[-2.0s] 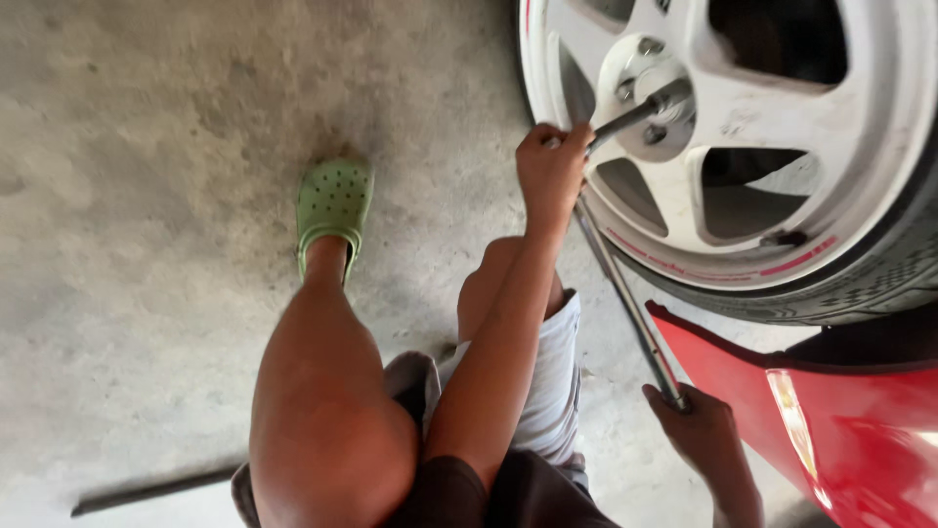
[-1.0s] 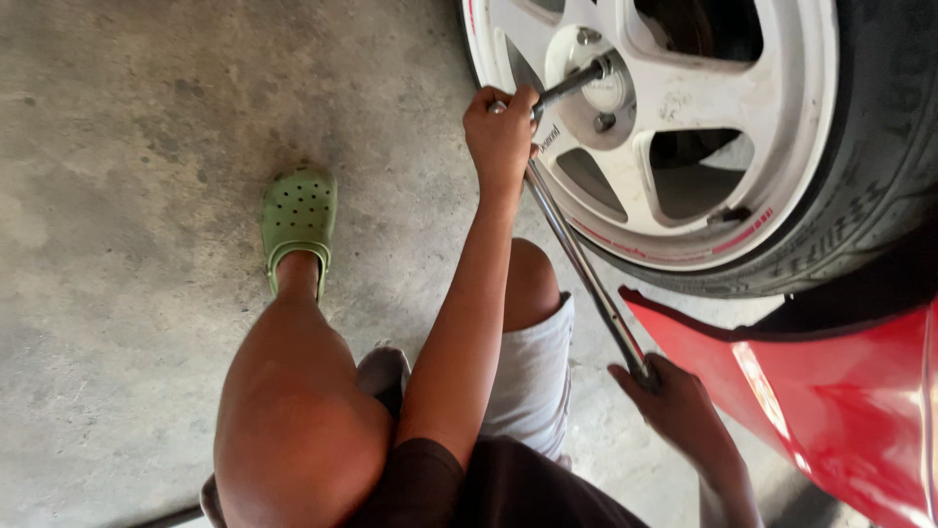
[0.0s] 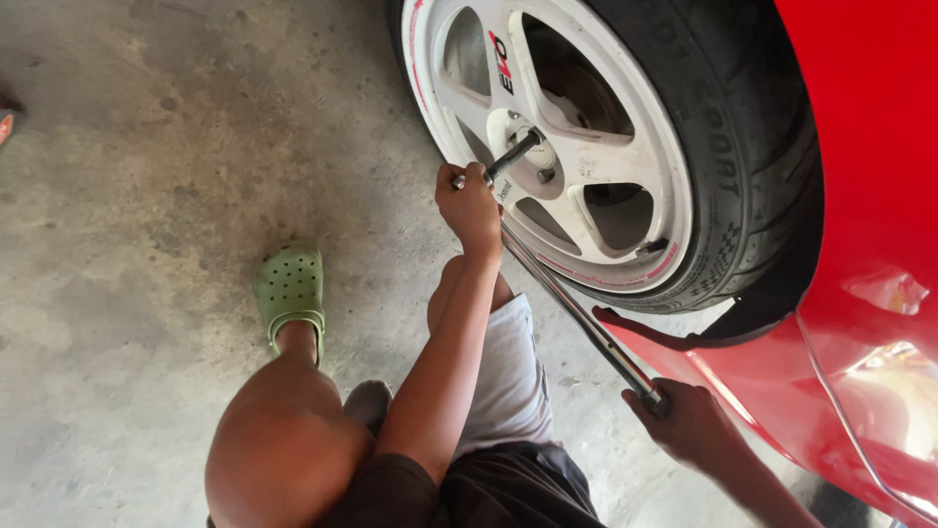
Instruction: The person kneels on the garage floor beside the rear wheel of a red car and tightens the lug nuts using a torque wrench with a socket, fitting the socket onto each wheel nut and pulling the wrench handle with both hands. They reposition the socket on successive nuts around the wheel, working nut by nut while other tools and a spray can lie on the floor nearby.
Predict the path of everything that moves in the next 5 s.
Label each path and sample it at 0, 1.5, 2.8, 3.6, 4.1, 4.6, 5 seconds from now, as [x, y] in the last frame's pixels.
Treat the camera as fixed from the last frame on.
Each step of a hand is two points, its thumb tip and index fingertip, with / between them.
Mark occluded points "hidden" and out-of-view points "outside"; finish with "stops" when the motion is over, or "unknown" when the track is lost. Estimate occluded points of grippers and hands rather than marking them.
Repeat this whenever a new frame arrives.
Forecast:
chrome torque wrench with socket: [548, 282] [497, 266] [544, 306] [528, 291] [497, 285] [480, 281] [479, 279]
left hand: [475, 166]/[473, 180] [442, 146]/[445, 169] [493, 185]/[490, 198] [497, 195]/[491, 211] [463, 183]/[469, 205] [453, 189]/[455, 213] [456, 184]/[455, 210]
right hand: [627, 395]/[663, 414] [553, 358]/[561, 359] [606, 430]/[640, 446] [559, 373]/[570, 377] [531, 357]/[535, 355] [497, 324]/[503, 329] [479, 310]/[480, 307]

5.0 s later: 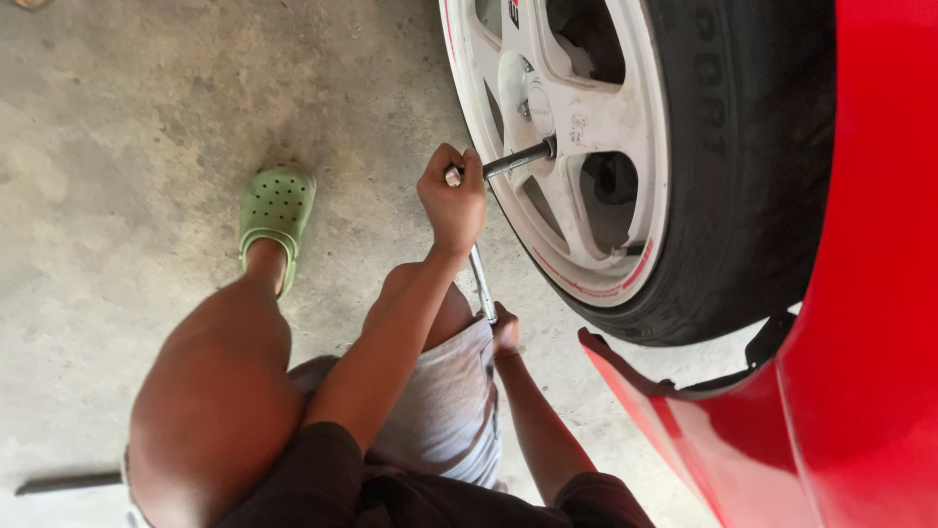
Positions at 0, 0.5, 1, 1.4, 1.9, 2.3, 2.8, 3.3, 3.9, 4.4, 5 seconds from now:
chrome torque wrench with socket: [475, 261] [508, 278] [543, 298] [518, 294] [484, 277] [475, 274] [490, 267] [497, 296] [480, 238] [483, 235] [496, 238]
left hand: [471, 147]/[463, 174] [500, 148]/[489, 169] [507, 160]/[505, 173] [500, 169]/[492, 191] [465, 155]/[470, 181] [457, 154]/[459, 182] [471, 140]/[469, 173] [481, 166]/[468, 178] [450, 101]/[442, 110] [458, 93]/[451, 104] [462, 92]/[459, 114]
right hand: [471, 298]/[473, 295] [519, 383]/[535, 400] [581, 442]/[608, 472] [539, 393]/[552, 411] [516, 381]/[522, 390] [494, 348]/[502, 355] [514, 359]/[520, 357] [545, 435]/[555, 447] [524, 370]/[535, 381] [518, 396]/[549, 392] [532, 376]/[550, 401]

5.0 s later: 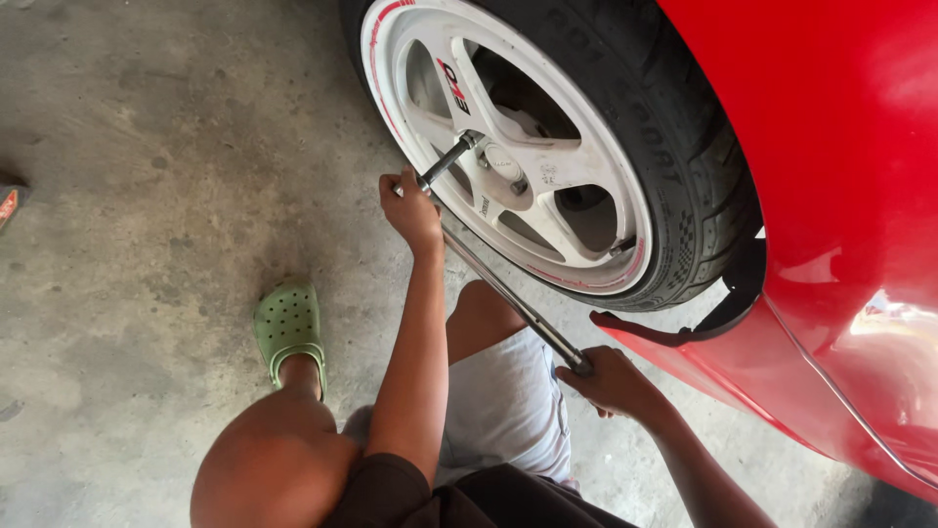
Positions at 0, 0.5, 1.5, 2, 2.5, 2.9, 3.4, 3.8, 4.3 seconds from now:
chrome torque wrench with socket: [484, 271] [464, 274] [441, 263] [464, 255] [495, 308] [509, 307] [519, 305] [524, 304] [511, 321]
left hand: [406, 165]/[410, 183] [394, 168]/[405, 198] [385, 162]/[391, 190] [411, 149]/[403, 168] [441, 217]/[429, 226] [458, 214]/[444, 223] [452, 207]/[444, 216] [459, 214]/[459, 232] [454, 230]/[455, 245]
right hand: [560, 371]/[584, 385] [531, 358]/[544, 362] [462, 308]/[481, 308] [521, 329]/[534, 333] [585, 404]/[597, 410] [597, 416]/[622, 426] [618, 425]/[640, 417] [618, 408]/[640, 416] [583, 403]/[598, 407]

